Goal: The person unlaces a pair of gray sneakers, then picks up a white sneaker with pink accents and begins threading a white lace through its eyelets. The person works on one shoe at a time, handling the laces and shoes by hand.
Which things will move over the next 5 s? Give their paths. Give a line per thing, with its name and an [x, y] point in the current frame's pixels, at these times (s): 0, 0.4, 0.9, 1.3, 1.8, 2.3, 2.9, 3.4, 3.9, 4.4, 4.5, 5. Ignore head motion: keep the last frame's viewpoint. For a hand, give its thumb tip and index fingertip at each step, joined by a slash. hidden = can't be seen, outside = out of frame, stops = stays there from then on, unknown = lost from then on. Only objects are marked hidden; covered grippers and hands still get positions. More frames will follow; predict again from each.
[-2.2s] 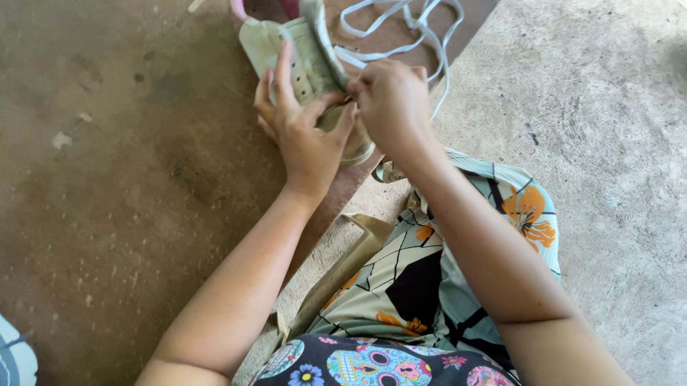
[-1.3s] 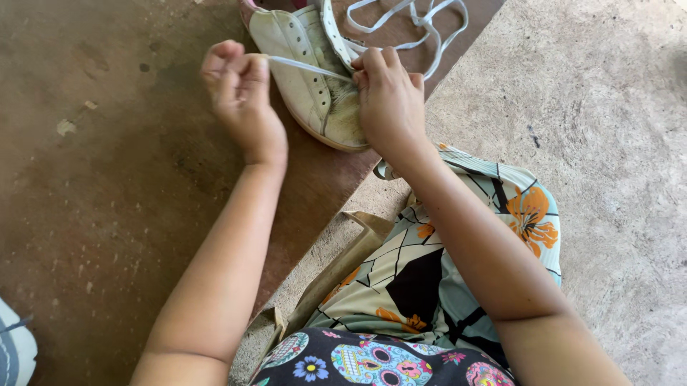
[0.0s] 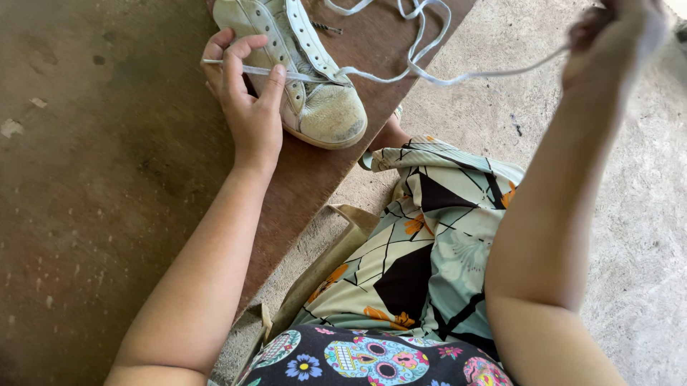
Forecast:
white sneaker with pink accents: [295, 59] [297, 68] [296, 76] [290, 79] [295, 73] [286, 63] [291, 57] [289, 55] [289, 44] [307, 56] [304, 56] [309, 65]
white shoelace: [413, 59] [360, 78] [390, 47] [385, 51] [385, 60] [387, 40] [381, 26] [384, 24] [389, 26] [374, 56] [373, 52] [341, 94]
left hand: [283, 72]/[266, 48] [279, 81]/[272, 61] [277, 76]/[276, 71] [284, 76]/[281, 72] [278, 74]/[277, 72] [276, 72]/[275, 69] [299, 100]/[287, 55] [297, 98]/[299, 55] [316, 86]/[298, 77] [307, 87]/[292, 85] [307, 87]/[293, 81] [289, 57]/[284, 52]
right hand: outside [360, 59]/[348, 51] [309, 92]/[309, 82] [308, 89]/[314, 86] [296, 103]/[297, 100] [303, 92]/[308, 85] [307, 97]/[325, 90] [326, 83]/[314, 80] [317, 88]/[317, 71] [364, 6]/outside [365, 10]/outside [303, 58]/[298, 51]

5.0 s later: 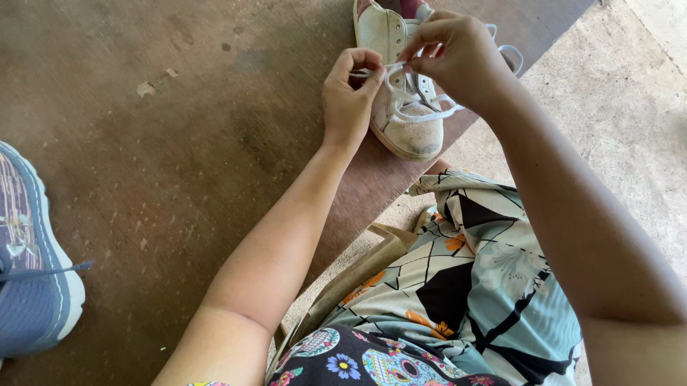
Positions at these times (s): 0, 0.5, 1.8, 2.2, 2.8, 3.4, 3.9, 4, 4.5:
white sneaker with pink accents: [399, 77] [409, 63] [409, 63] [409, 63] [409, 63] [413, 58] [420, 62] [419, 63] [415, 68]
white shoelace: [429, 102] [432, 105] [558, 68] [570, 63] [538, 63] [548, 69] outside outside [565, 180]
left hand: [387, 68]/[383, 64] [409, 76]/[402, 59] [486, 82]/[488, 73] [521, 97]/[523, 90] [473, 91]/[449, 75] [427, 98]/[406, 38] [434, 124]/[396, 58] [433, 125]/[397, 58] [433, 124]/[410, 55]
right hand: [405, 68]/[402, 62] [410, 51]/[404, 47] [502, 93]/[497, 86] [509, 87]/[511, 82] [502, 86]/[492, 85] [468, 99]/[456, 115] outside outside outside

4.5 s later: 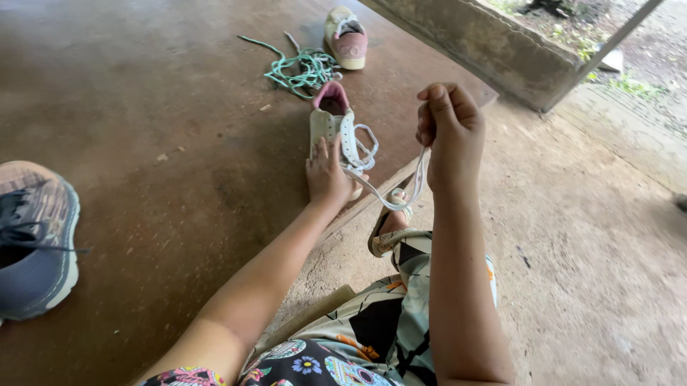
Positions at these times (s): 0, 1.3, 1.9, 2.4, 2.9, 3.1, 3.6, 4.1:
white sneaker with pink accents: [336, 139] [365, 127] [365, 127] [369, 142] [369, 138] [370, 139] [367, 149] [367, 149]
white shoelace: [370, 175] [427, 138] [420, 116] [389, 126] [393, 125] [401, 126] [394, 137] [397, 136]
left hand: [366, 179]/[337, 134] [411, 138]/[408, 144] [426, 108]/[440, 75] [380, 107]/[376, 101] [376, 145]/[370, 123] [374, 143]/[365, 122] outside outside
right hand: [440, 83]/[423, 98] [488, 85]/[475, 91] [418, 103]/[399, 97] [390, 119]/[380, 127] [398, 117]/[388, 123] [409, 114]/[397, 122] [408, 122]/[400, 137] [410, 122]/[402, 138]

